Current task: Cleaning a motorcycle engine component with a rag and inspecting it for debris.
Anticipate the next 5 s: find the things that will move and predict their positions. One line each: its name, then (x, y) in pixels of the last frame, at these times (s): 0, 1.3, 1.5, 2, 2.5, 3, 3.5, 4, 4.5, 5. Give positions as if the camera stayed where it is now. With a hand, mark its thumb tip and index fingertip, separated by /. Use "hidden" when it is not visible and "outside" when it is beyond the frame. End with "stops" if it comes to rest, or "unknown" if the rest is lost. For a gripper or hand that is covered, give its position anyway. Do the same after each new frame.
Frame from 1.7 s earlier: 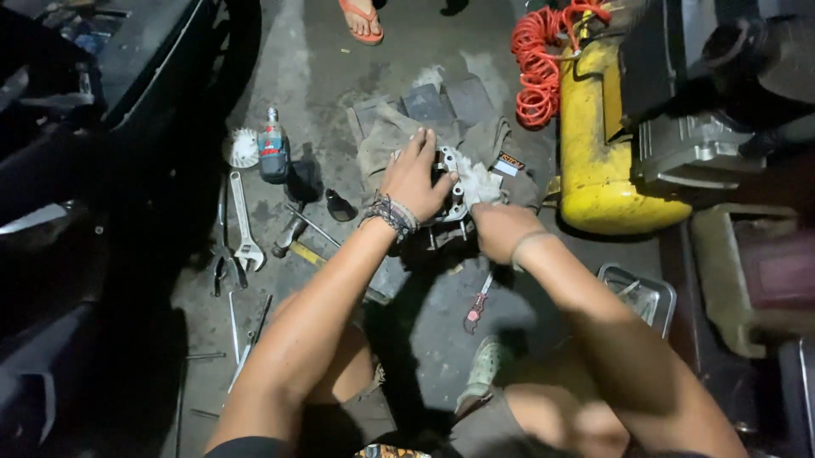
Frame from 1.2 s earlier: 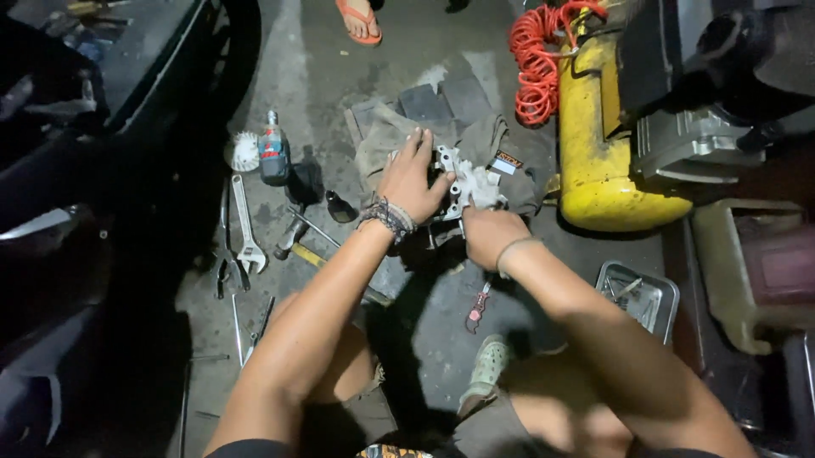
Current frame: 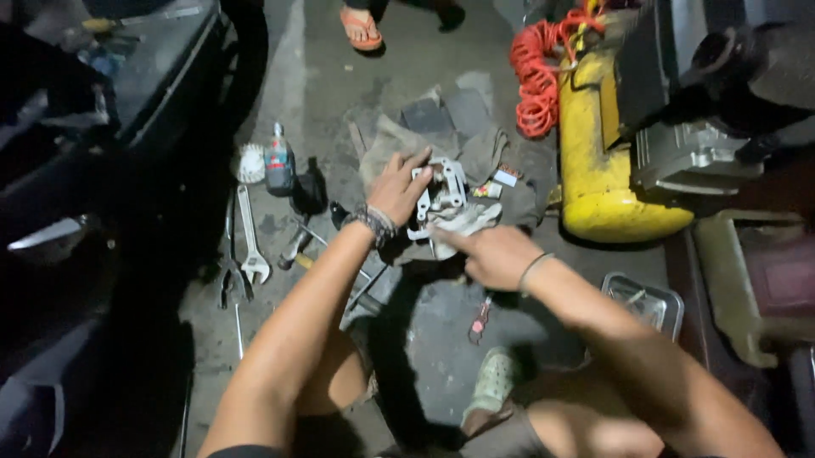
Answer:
small white rag: (466, 225) (468, 229) (472, 219) (469, 191) (468, 179) (461, 169) (472, 197) (471, 215) (473, 230) (456, 232)
left hand: (431, 168)/(429, 146) (430, 174)/(433, 148) (434, 175)/(434, 148) (443, 183)/(434, 154) (441, 182)/(432, 152) (444, 183)/(432, 152) (443, 181)/(432, 153) (446, 184)/(433, 154) (421, 187)/(398, 150) (421, 187)/(403, 155)
right hand: (476, 260)/(440, 228) (485, 272)/(469, 226) (478, 262)/(465, 217) (470, 230)/(462, 195) (467, 215)/(455, 181) (466, 209)/(452, 165) (471, 244)/(462, 199) (478, 258)/(467, 212) (499, 267)/(473, 234) (482, 258)/(448, 223)

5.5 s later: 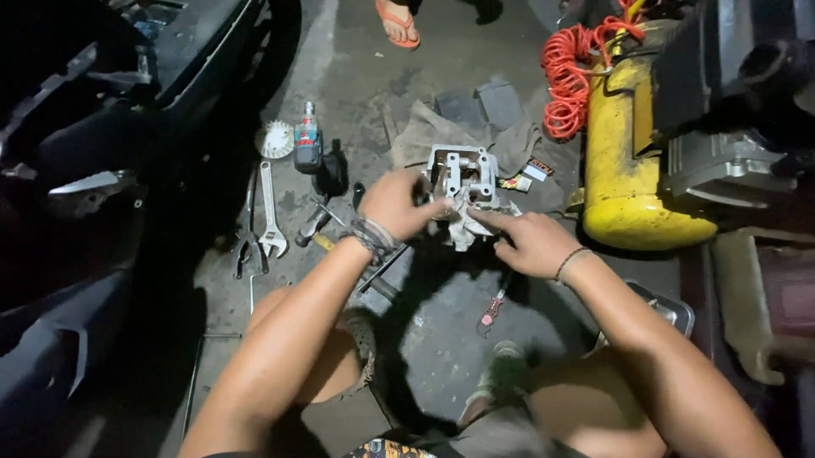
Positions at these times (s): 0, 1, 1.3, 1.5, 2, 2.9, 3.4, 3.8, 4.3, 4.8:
silver motorcycle cylinder head: (462, 179) (464, 177) (453, 184) (454, 180) (447, 186) (447, 185) (448, 182) (453, 184) stops
small white rag: (469, 220) (451, 215) (444, 220) (449, 225) (447, 226) (468, 221) (460, 233) (447, 224) (442, 228) (435, 220)
left hand: (450, 202)/(425, 185) (441, 217)/(429, 196) (438, 235)/(426, 201) (429, 231)/(432, 201) (450, 258)/(450, 225) (469, 276)/(479, 226) (441, 273)/(446, 219) (447, 238)/(433, 184) (432, 198)/(426, 192) (416, 209)/(427, 186)
right hand: (498, 251)/(473, 216) (480, 186)/(490, 143) (458, 187)/(473, 144) (460, 187)/(472, 142) (455, 188)/(469, 146) (465, 179)/(470, 143) (466, 178)/(469, 143) (466, 177)/(470, 143) (464, 182)/(469, 145) (465, 184)/(469, 144)

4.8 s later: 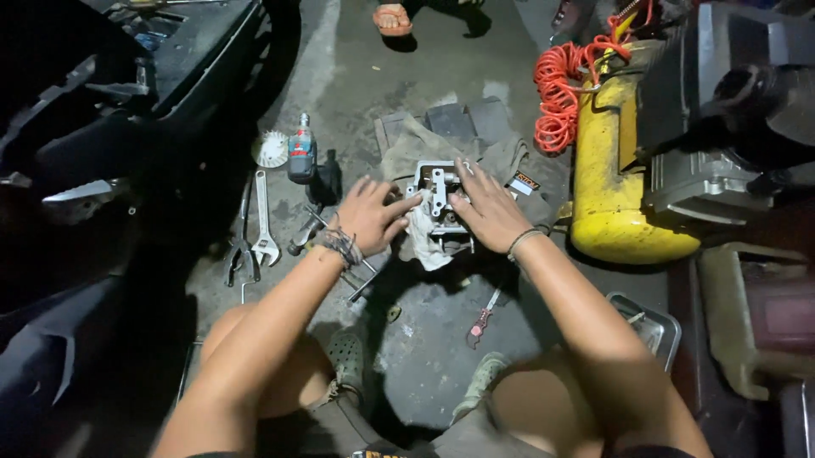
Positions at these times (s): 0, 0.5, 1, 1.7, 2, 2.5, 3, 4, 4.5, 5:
small white rag: (424, 232) (417, 227) (418, 220) (419, 213) (412, 204) (415, 191) (414, 192) (418, 178) (414, 180) (451, 192)
left hand: (405, 221)/(417, 199) (387, 211)/(414, 188) (395, 212)/(417, 185) (399, 209)/(415, 173) (402, 187)/(419, 155) (407, 186)/(423, 157) (406, 191)/(422, 162) (409, 187)/(425, 163) (407, 203)/(411, 184) (441, 193)/(437, 184)
right hand: (452, 197)/(457, 159) (453, 198)/(457, 160) (455, 197)/(456, 157) (451, 198)/(456, 158) (451, 200)/(457, 159) (452, 202)/(458, 160) (450, 202)/(456, 161) (453, 204)/(458, 162) (452, 202)/(457, 162) (472, 204)/(460, 177)

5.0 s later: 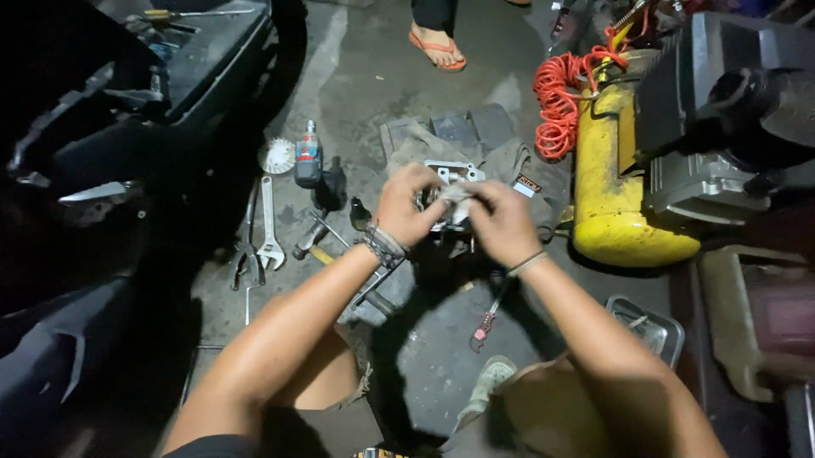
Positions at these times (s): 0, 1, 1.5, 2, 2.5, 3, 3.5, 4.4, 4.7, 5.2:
small white rag: (455, 197) (465, 164) (435, 167) (431, 168) (473, 170) (490, 186) (491, 218) (473, 269) (480, 196) (491, 209)
left hand: (445, 199)/(440, 189) (447, 190)/(421, 172) (445, 188)/(419, 171) (446, 187)/(421, 177) (446, 186)/(420, 172) (447, 186)/(419, 171) (445, 186)/(419, 172) (441, 183)/(413, 166) (441, 191)/(419, 155) (441, 198)/(429, 161)
right hand: (475, 209)/(463, 183) (471, 171)/(468, 164) (444, 172)/(442, 163) (433, 175)/(435, 165) (476, 178)/(476, 169) (486, 195)/(497, 188) (486, 226)/(495, 220) (480, 256)/(483, 253) (475, 202)/(481, 196) (498, 211)/(502, 208)

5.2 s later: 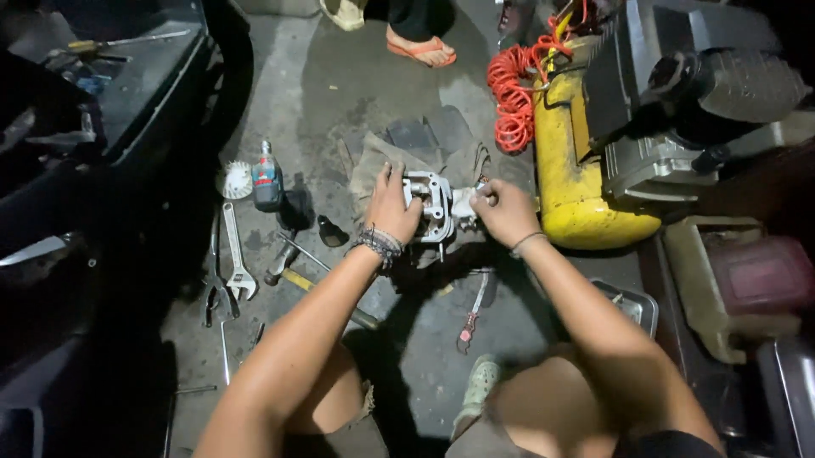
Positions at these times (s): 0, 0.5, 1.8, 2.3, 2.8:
small white rag: (467, 204) (445, 183) (454, 191) (452, 189) (448, 197)
right hand: (474, 205)/(477, 201) (447, 185)/(458, 185) (459, 194)/(461, 189) (451, 190)/(454, 184) (451, 196)/(453, 191)

